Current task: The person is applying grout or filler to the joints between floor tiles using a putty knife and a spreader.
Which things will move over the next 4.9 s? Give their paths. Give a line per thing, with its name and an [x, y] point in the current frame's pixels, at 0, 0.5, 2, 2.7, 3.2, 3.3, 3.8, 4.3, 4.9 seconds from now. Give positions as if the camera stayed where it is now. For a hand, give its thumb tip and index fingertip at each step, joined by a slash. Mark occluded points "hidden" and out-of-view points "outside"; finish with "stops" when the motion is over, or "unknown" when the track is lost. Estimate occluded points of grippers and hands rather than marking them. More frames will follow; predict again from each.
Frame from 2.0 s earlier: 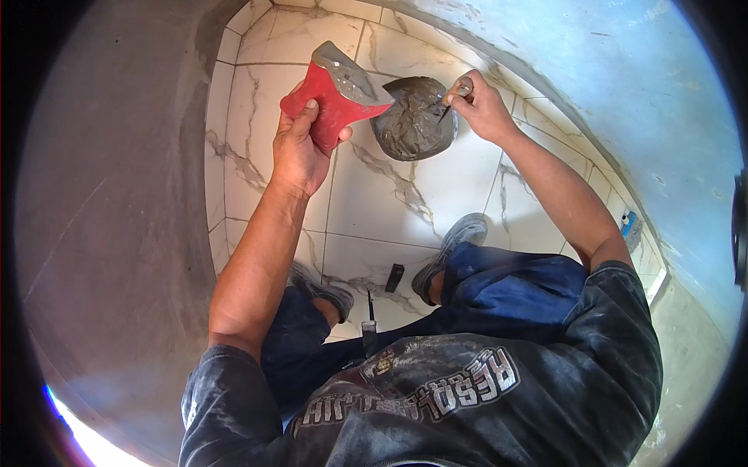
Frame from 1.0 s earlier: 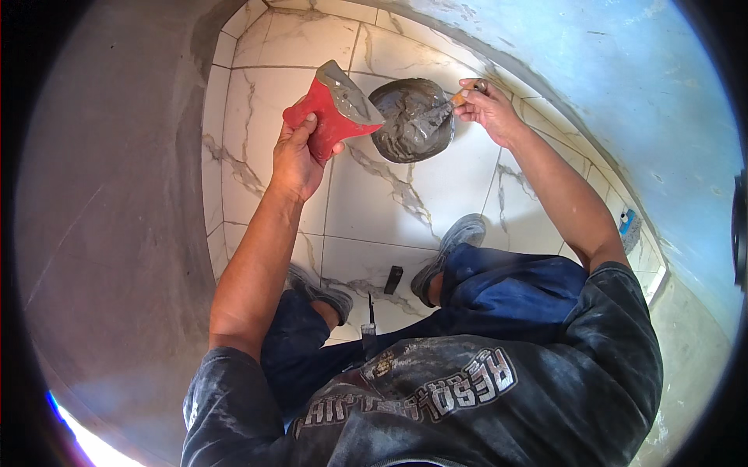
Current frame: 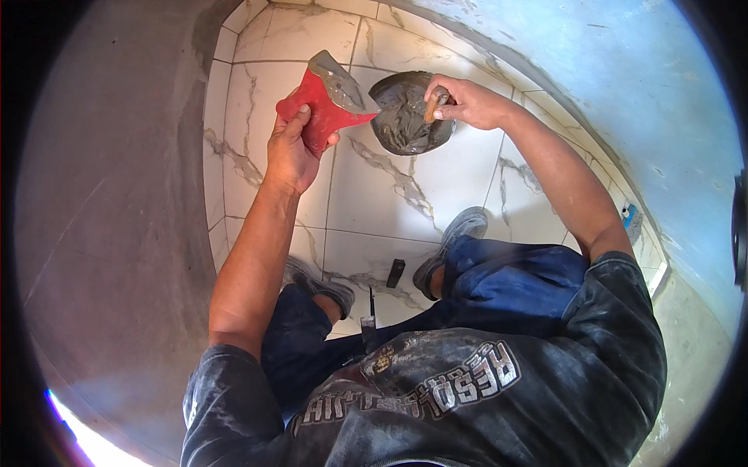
red plastic spreader: [325, 102] [328, 105] [330, 114] [333, 114] [330, 113] [327, 114] [310, 87] [239, 82] [221, 105]
putty knife with wooden handle: [428, 118] [427, 108] [447, 91] [452, 106] [459, 108] [459, 109] [467, 126] [377, 107] [339, 83]
left hand: [307, 106]/[310, 92] [309, 107]/[313, 94] [312, 116]/[316, 107] [315, 117]/[320, 109] [312, 117]/[316, 107] [310, 117]/[314, 107] [281, 83]/[291, 75] [210, 89]/[222, 74] [191, 115]/[203, 96]
right hand: [436, 113]/[430, 98] [432, 99]/[428, 82] [468, 79]/[465, 73] [474, 107]/[477, 103] [480, 108]/[465, 108] [480, 113]/[464, 114] [480, 128]/[468, 130] [388, 118]/[378, 102] [331, 101]/[343, 82]

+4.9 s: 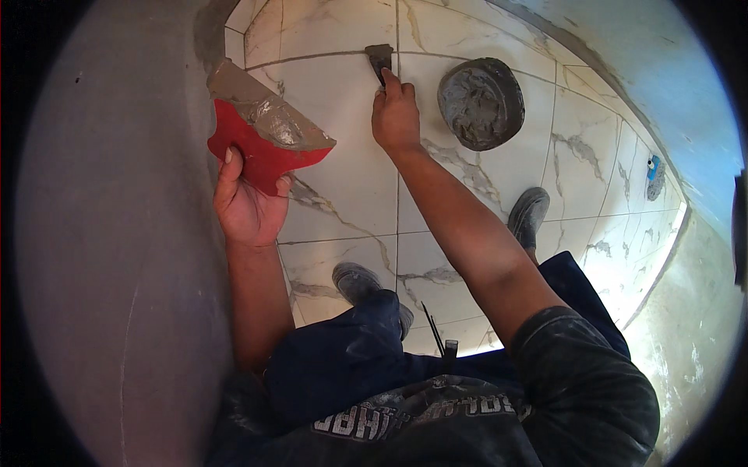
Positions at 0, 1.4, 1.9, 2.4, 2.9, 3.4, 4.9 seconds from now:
red plastic spreader: [264, 128] [251, 127] stops
putty knife with wooden handle: [385, 74] [369, 79] [378, 67] [387, 83] [371, 87] [408, 73] [372, 66]
left hand: [225, 152]/[235, 122] [212, 154]/[222, 121] [214, 152]/[223, 119] [212, 156]/[223, 122] [210, 156]/[221, 122] stops
right hand: [379, 96]/[389, 72] [364, 98]/[372, 78] [372, 85]/[379, 66] [383, 99]/[393, 80] [371, 101]/[378, 81] [400, 87]/[415, 75] [384, 84]/[376, 66]

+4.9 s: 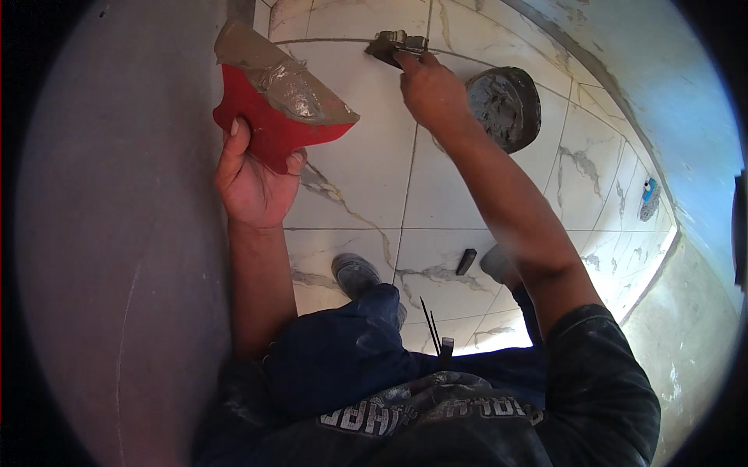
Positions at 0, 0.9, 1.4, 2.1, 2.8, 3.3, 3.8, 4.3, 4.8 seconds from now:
red plastic spreader: [278, 99] [276, 99] [313, 64] [316, 39] [304, 58] [318, 143] [317, 146] stops
putty knife with wooden handle: [400, 58] [376, 75] [416, 53] [379, 41] [381, 41] [384, 43] [389, 58] [385, 40] [404, 23]
left hand: [231, 122]/[242, 89] [229, 125]/[242, 91] [290, 71]/[291, 55] [310, 41]/[309, 30] [287, 66]/[285, 51] [293, 163]/[295, 138] [290, 164]/[296, 137] stops
right hand: [409, 78]/[403, 59] [376, 99]/[380, 73] [451, 80]/[427, 53] [399, 56]/[385, 39] [395, 58]/[388, 41] [392, 65]/[388, 51] [406, 71]/[397, 56] [403, 38]/[393, 23] [407, 11]/outside

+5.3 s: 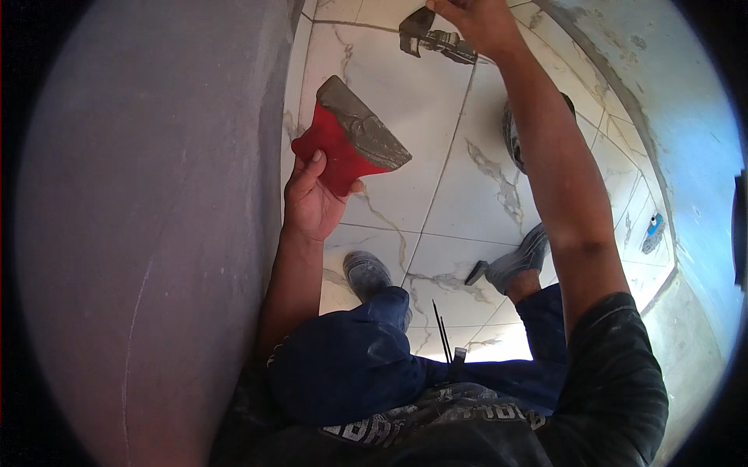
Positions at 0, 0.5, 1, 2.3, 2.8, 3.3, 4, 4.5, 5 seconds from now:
putty knife with wooden handle: [428, 14] [435, 23] [426, 44] [435, 18] [415, 22] [407, 3] [433, 10] [422, 14] [373, 11]
right hand: outside [429, 23]/[434, 9] [429, 47]/[437, 30] [424, 9]/[439, 8] [411, 19]/[423, 8] outside [423, 9]/outside [415, 5]/[434, 1] outside

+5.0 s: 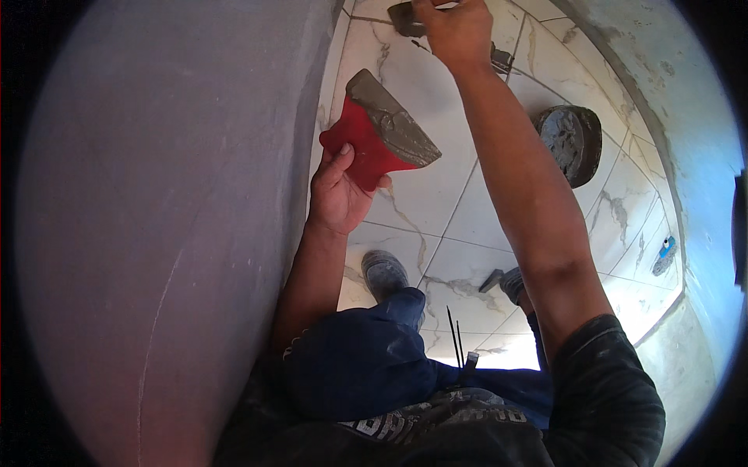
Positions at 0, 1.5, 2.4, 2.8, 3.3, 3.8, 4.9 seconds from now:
putty knife with wooden handle: [416, 12] [405, 9] [441, 20] [420, 5] [394, 7] [429, 17] [418, 9]
right hand: outside [398, 5]/outside [440, 8]/[453, 12] outside outside [424, 7]/[441, 10] [413, 4]/[430, 5]

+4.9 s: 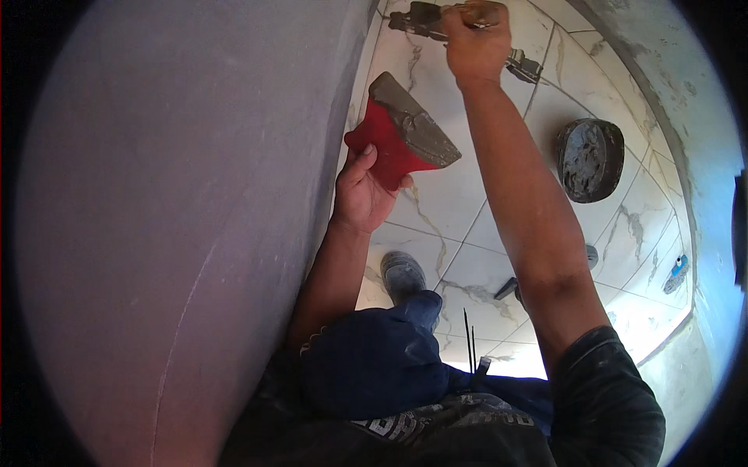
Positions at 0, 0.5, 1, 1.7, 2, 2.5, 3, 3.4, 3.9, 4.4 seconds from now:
putty knife with wooden handle: [449, 14] [442, 16] [419, 10] [434, 22] [423, 21] [424, 18] [438, 18] [421, 18] stops
right hand: [444, 9]/[461, 11] [440, 10]/[456, 9] [422, 5]/outside [431, 19]/[452, 19] [420, 19]/[445, 19] [425, 11]/[442, 13] [434, 13]/[453, 15] [415, 13]/[438, 15] [414, 17]/[436, 19] [421, 14]/[439, 14]

